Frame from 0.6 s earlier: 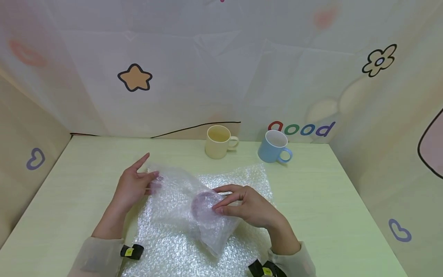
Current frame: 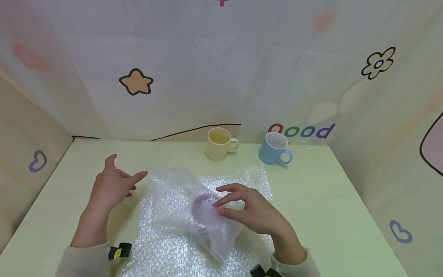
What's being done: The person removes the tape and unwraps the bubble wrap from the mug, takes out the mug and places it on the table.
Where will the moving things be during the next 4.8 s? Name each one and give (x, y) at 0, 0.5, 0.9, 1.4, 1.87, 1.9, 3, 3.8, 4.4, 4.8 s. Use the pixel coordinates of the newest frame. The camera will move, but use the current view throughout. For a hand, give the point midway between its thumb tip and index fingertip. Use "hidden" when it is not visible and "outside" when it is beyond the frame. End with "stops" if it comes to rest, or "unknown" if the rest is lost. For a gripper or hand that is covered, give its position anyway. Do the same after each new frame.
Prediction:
bubble wrap sheet: (197, 212) (199, 213) (200, 213) (203, 213) (203, 215) (203, 215) (213, 222) stops
left hand: (143, 162) (186, 198) (189, 193) (199, 200) stops
right hand: (220, 205) (219, 209) (218, 211) (218, 212) (226, 209) (227, 209) (266, 233) (289, 258) (276, 272) (273, 272)

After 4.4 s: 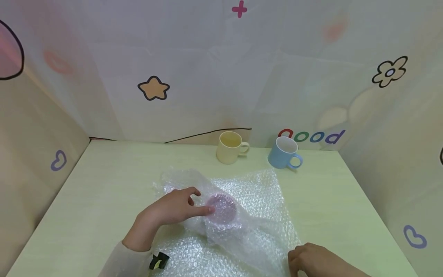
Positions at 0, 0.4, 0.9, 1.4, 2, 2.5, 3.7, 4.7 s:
right hand: (289, 274) (287, 274) (279, 268) (278, 266) (275, 266) (278, 267) (232, 224) (250, 195)

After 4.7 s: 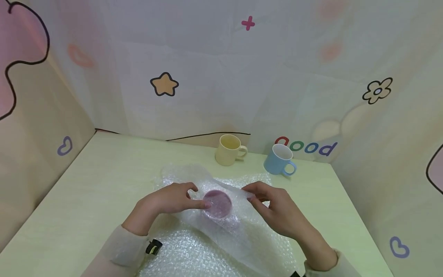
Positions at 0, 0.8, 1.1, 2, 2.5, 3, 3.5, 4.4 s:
right hand: (246, 192) (250, 184) (253, 182) (262, 174) (265, 171) (264, 168) stops

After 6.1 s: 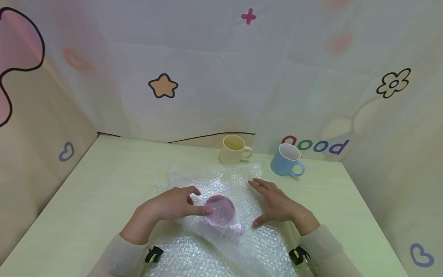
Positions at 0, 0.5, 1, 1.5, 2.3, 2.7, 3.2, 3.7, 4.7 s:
bubble wrap sheet: (226, 217) (225, 217) (225, 217) (225, 217) (228, 220) (228, 221) (230, 224) (229, 226) (225, 228)
left hand: (210, 200) (209, 200) (209, 200) (206, 207) (205, 209) (204, 211) (205, 227) (197, 246) (180, 269)

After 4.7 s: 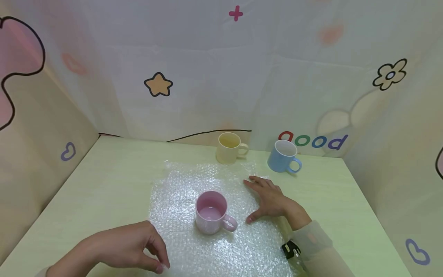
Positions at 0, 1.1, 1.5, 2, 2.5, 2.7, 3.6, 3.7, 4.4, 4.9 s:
bubble wrap sheet: (217, 222) (217, 222) (217, 222) (216, 219) (214, 219) (212, 218) (207, 212) (206, 212) (195, 206) (195, 206)
left hand: (171, 261) (179, 239) (178, 241) (179, 241) (178, 240) (177, 239) (169, 240) (168, 238) (197, 206) (207, 208)

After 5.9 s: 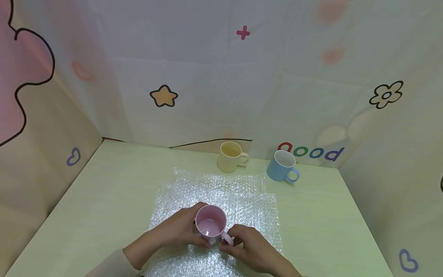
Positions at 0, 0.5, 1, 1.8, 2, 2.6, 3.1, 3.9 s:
left hand: (215, 223) (215, 220) (212, 204) (202, 174) (200, 167) (194, 154) (190, 148) (187, 149)
right hand: (225, 241) (225, 237) (222, 220) (213, 182) (211, 170) (209, 154) (205, 149) (202, 151)

